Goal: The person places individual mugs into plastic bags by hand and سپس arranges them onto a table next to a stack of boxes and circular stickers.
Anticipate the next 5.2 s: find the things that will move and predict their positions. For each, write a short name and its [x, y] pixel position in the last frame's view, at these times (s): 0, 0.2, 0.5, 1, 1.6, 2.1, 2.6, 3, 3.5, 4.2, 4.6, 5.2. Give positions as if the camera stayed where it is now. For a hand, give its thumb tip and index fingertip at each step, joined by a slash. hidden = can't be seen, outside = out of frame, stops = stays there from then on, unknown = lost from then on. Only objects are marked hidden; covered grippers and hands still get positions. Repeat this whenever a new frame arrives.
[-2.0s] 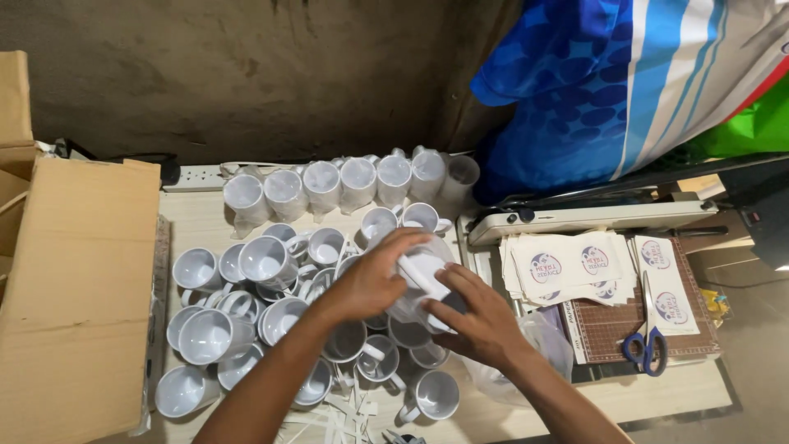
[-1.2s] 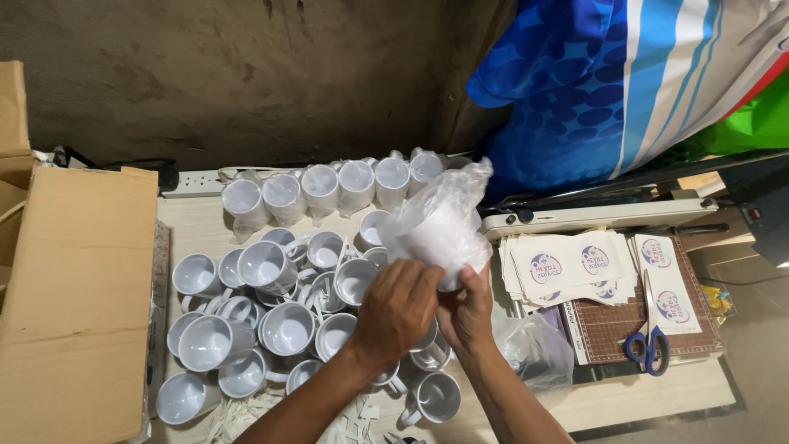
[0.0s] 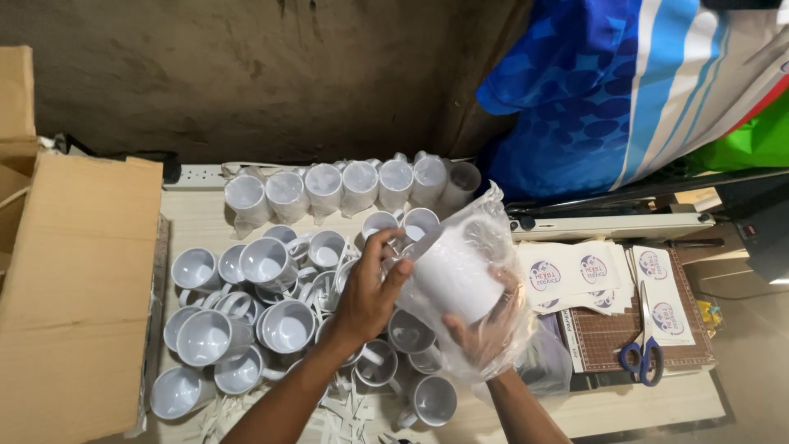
white mug: [459, 274] [474, 278] [438, 287] [406, 275] [392, 269] [390, 271] [384, 280] [407, 304] [374, 302] [286, 246] [219, 177] [204, 194]
clear plastic bag: [469, 284] [479, 285] [462, 293] [424, 274] [408, 256] [408, 254] [400, 264] [414, 280] [370, 296] [290, 241] [222, 178] [205, 196]
cardboard box with dividers: [71, 294] [71, 294] [71, 294] [71, 294] [71, 294] [71, 294] [71, 294] [71, 294] [71, 294] [71, 294] outside [4, 310]
left hand: [407, 260]/[405, 234] [400, 260]/[412, 254] [409, 259]/[425, 248] [369, 243]/[410, 243] [354, 251]/[406, 247] [347, 249]/[395, 244] [353, 256]/[393, 243] [374, 264]/[421, 260] [338, 284]/[379, 275] [213, 238]/[255, 223] [164, 216]/[158, 206] [154, 214]/[135, 191]
right hand: [444, 318]/[494, 271] [465, 319]/[510, 272] [447, 334]/[476, 276] [442, 278]/[464, 228] [458, 261]/[456, 220] [433, 307]/[430, 252] [428, 321]/[444, 218] [439, 233]/[437, 238] [381, 343]/[387, 309] [300, 251]/[312, 210] [219, 171]/[249, 151] [203, 214]/[208, 171]

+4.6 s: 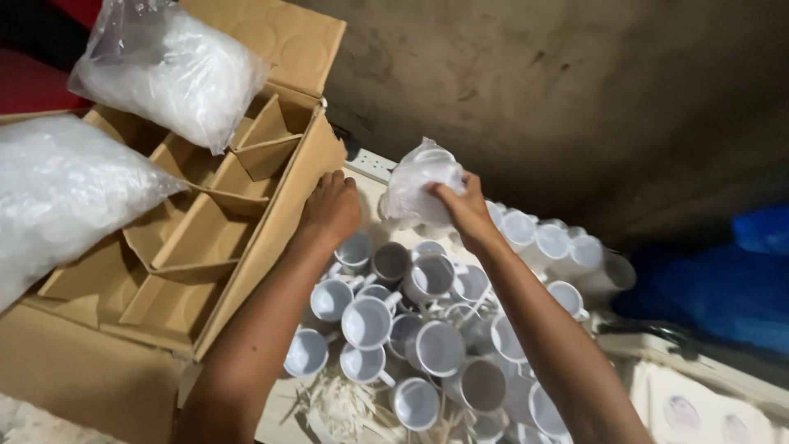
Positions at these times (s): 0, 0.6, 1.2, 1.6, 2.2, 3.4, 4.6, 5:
white mug: [423, 187] [367, 186] [374, 189] [379, 196] stops
clear plastic bag: [419, 187] [363, 187] [369, 189] [379, 197] stops
cardboard box with dividers: [179, 228] [190, 214] [193, 212] [168, 219] [220, 211] stops
left hand: [353, 198]/[348, 187] [344, 193]/[338, 167] [347, 182]/[334, 156] [295, 177]/[290, 160] [482, 296]/[484, 277] outside/[607, 436] outside/[595, 442] outside/[602, 435]
right hand: [431, 184]/[450, 173] [358, 202]/[375, 166] [357, 207]/[371, 171] [409, 212]/[413, 185] [626, 368]/[628, 349] outside/[605, 434] outside outside

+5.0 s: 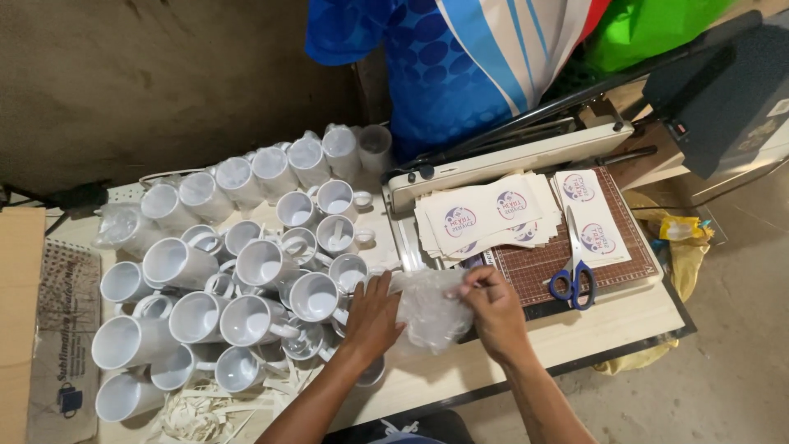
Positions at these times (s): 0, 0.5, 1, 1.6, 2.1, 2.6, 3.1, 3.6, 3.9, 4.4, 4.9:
white mug: [176, 264] [176, 264] [176, 264] hidden hidden [175, 280] [229, 176] [196, 229] [187, 233] [171, 244] [162, 261]
clear plastic bag: [434, 306] [405, 312] [310, 369] [195, 277] [111, 242] [66, 236] [109, 230] [168, 263] [148, 224] [48, 241] [51, 246]
left hand: [404, 330]/[397, 296] [393, 342]/[383, 282] [271, 338]/[269, 324] [161, 301]/[134, 294] [55, 252]/[55, 218] [13, 248]/[6, 214] [70, 248]/[51, 207] [149, 255]/[155, 196] [113, 247]/[105, 189] [26, 269]/outside [32, 268]/outside
right hand: [461, 289]/[463, 281] [445, 303]/[442, 288] [345, 314]/[342, 292] [240, 324]/[224, 234] [207, 233]/[192, 210] [151, 281]/[165, 243] [224, 202]/[260, 155] [255, 273]/[214, 253] [232, 281]/[212, 231] [178, 275]/[194, 215] [177, 287]/[198, 234]

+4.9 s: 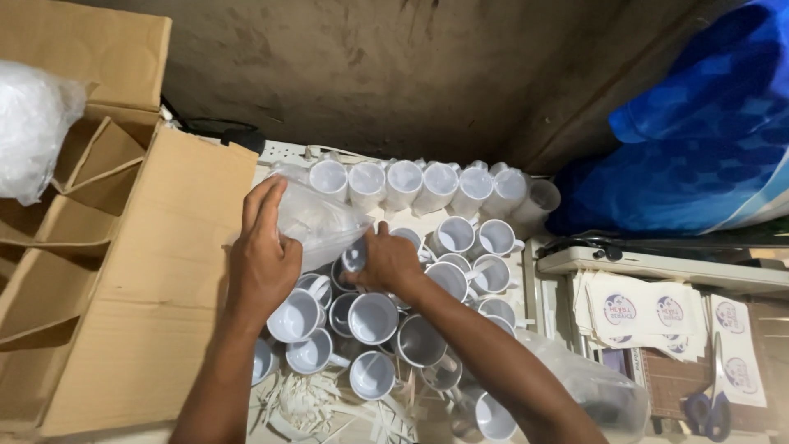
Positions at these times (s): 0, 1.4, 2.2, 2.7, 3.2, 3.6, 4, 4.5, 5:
white mug: [357, 257] [429, 420] [430, 407] stops
white mug: [494, 238] [494, 238] [494, 238] [494, 238] [493, 227] [548, 202] [518, 231] [503, 289] [436, 246]
clear plastic bag: [316, 224] [436, 342] [441, 240] [453, 212] [443, 210] [442, 213] [456, 250] [442, 213] [459, 188]
left hand: [283, 237]/[281, 180] [388, 353]/[405, 291] [402, 256]/[411, 194] [417, 223]/[429, 168] [415, 223]/[423, 169] [414, 227]/[423, 173] [434, 251]/[450, 198] [428, 256]/[410, 204] [464, 282]/[433, 176]
right hand: [346, 281]/[373, 232] [405, 443]/[438, 388] [517, 231]/[518, 226] [510, 200]/[512, 193] [478, 244]/[500, 206] [540, 216]/[573, 192] [492, 274]/[554, 206] [532, 286]/[488, 255] [476, 273]/[462, 260]

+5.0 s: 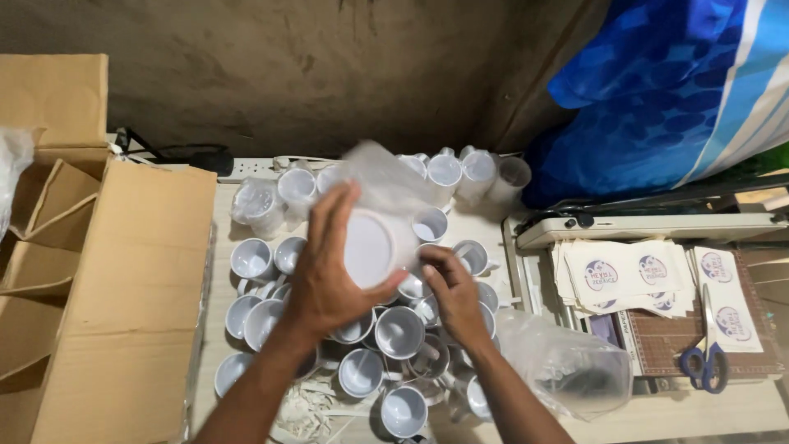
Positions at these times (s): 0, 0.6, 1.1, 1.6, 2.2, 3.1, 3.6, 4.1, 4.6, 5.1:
white mug: [367, 252] [304, 249] [359, 256] [469, 258] [440, 264] [477, 224] [475, 239] [445, 232] [443, 257] [397, 256]
clear plastic bag: [382, 191] [359, 190] [370, 188] [398, 194] [404, 210] [448, 233] [456, 226] [440, 227] [464, 282] [406, 255]
left hand: [406, 282]/[352, 185] [255, 232]/[310, 187] [337, 266]/[326, 184] [387, 242]/[374, 194] [378, 250]/[410, 195] [469, 333]/[512, 326] [493, 286]/[487, 220] [501, 288]/[515, 274] [409, 229]/[420, 196] [346, 237]/[394, 228]
right hand: [430, 269]/[419, 257] [422, 301]/[413, 288] [374, 317]/[371, 287] [507, 290]/[473, 245] [423, 297]/[484, 249] [526, 257]/[482, 226] [451, 276]/[495, 220] [447, 272]/[467, 248] [442, 281]/[470, 233] [426, 277]/[467, 200]

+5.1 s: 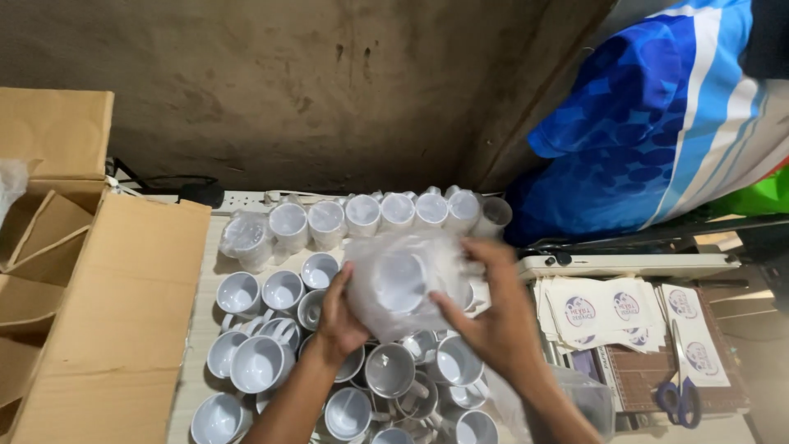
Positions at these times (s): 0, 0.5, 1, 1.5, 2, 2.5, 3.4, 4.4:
white mug: [397, 284] [379, 298] [379, 298] [408, 323] [391, 303] [397, 281] [470, 237] [495, 238]
clear plastic bag: [407, 284] [377, 286] [382, 278] [403, 305] [385, 299] [391, 277] [468, 241] [493, 241]
left hand: [349, 264]/[393, 256] [346, 274]/[392, 265] [351, 282]/[381, 269] [377, 293]/[413, 281] [355, 286]/[388, 282] [367, 278]/[378, 258] [390, 271]/[390, 257] [541, 393]/[548, 375]
right hand: [428, 305]/[468, 234] [438, 283]/[443, 241] [439, 337]/[461, 242] [414, 275]/[423, 270] [373, 356]/[389, 319] [409, 317]/[431, 249] [487, 257]/[459, 225] [564, 387]/[561, 375]

